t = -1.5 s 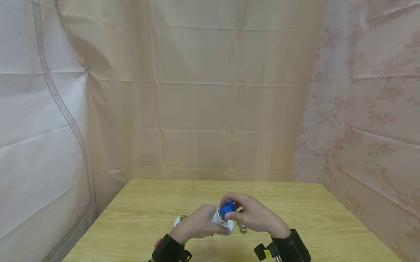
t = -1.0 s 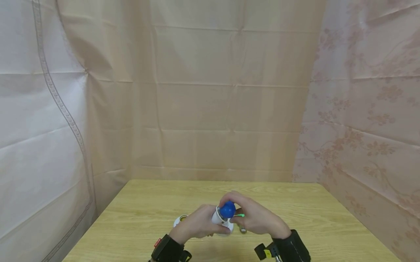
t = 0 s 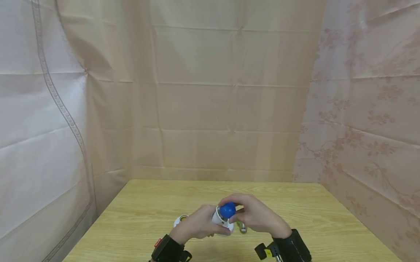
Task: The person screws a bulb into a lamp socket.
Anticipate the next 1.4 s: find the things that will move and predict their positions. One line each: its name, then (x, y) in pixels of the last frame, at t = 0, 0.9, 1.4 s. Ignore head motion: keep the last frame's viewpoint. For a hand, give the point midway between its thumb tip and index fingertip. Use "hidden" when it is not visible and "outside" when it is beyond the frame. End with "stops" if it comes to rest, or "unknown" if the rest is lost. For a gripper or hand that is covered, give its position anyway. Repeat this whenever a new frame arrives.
left hand: (230, 228) (233, 225) (227, 216)
right hand: (225, 212) (225, 212) (226, 203)

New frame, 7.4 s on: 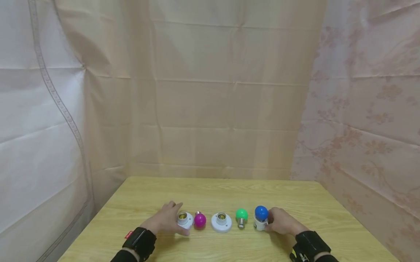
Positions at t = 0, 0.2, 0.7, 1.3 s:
right hand: (265, 225) (265, 225) (270, 223) (239, 199)

